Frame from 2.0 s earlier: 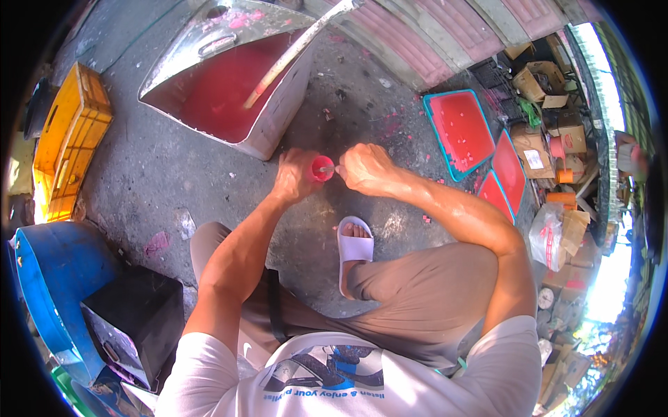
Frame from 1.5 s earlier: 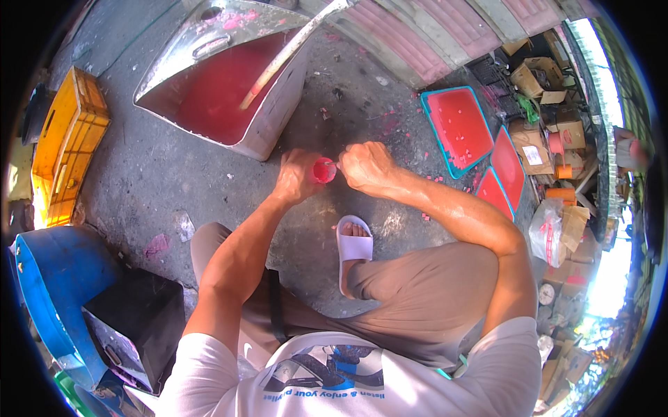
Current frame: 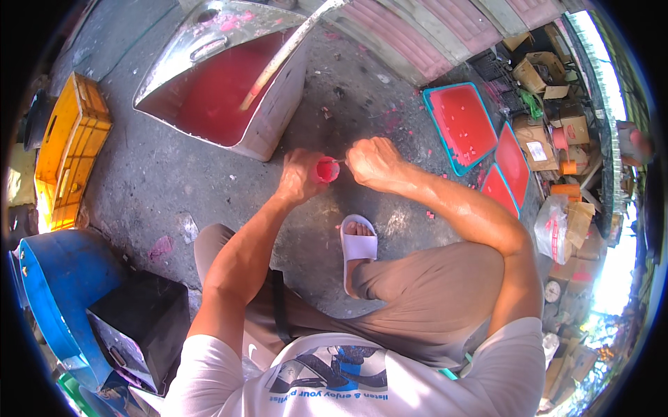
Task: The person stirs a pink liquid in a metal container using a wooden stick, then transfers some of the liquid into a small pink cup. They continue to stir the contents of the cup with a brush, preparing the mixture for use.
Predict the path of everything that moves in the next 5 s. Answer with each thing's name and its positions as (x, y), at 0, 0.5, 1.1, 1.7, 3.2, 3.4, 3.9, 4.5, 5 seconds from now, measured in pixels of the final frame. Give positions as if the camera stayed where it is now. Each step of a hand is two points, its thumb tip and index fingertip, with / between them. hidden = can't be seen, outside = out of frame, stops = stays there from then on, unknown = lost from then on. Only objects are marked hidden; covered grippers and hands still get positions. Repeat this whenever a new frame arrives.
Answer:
small pink cup: (326, 170) (324, 164) (326, 167) (326, 167) (327, 165) (326, 162) (324, 162) (324, 160) (317, 159)
left hand: (322, 184)/(324, 159) (324, 177)/(322, 153) (324, 180)/(324, 154) (325, 181)/(324, 156) (325, 180)/(324, 154) (325, 174)/(322, 151) (326, 176)/(322, 148) (326, 175)/(321, 149) (322, 171)/(315, 144)
right hand: (350, 166)/(360, 163) (347, 165)/(356, 167) (352, 172)/(358, 169) (349, 170)/(354, 167) (349, 165)/(360, 165) (352, 164)/(362, 165) (335, 163)/(335, 159) (340, 155)/(340, 150) (342, 153)/(338, 151)

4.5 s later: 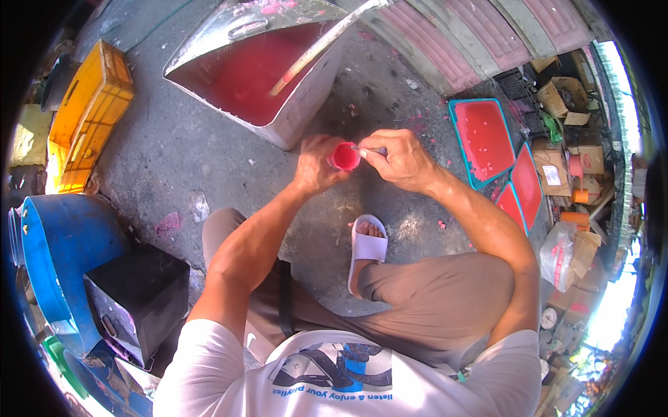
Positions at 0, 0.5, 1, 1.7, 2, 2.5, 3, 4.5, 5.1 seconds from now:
small thin brush tool: (371, 150) (369, 147) (361, 166) (360, 163) (357, 162) (362, 157) (365, 154) (365, 164) (370, 157)
right hand: (364, 152)/(364, 148) (367, 151)/(363, 149) (359, 168)/(356, 166) (356, 165)/(354, 159) (354, 166)/(351, 159) (357, 160)/(357, 158) (363, 160)/(360, 156) stops

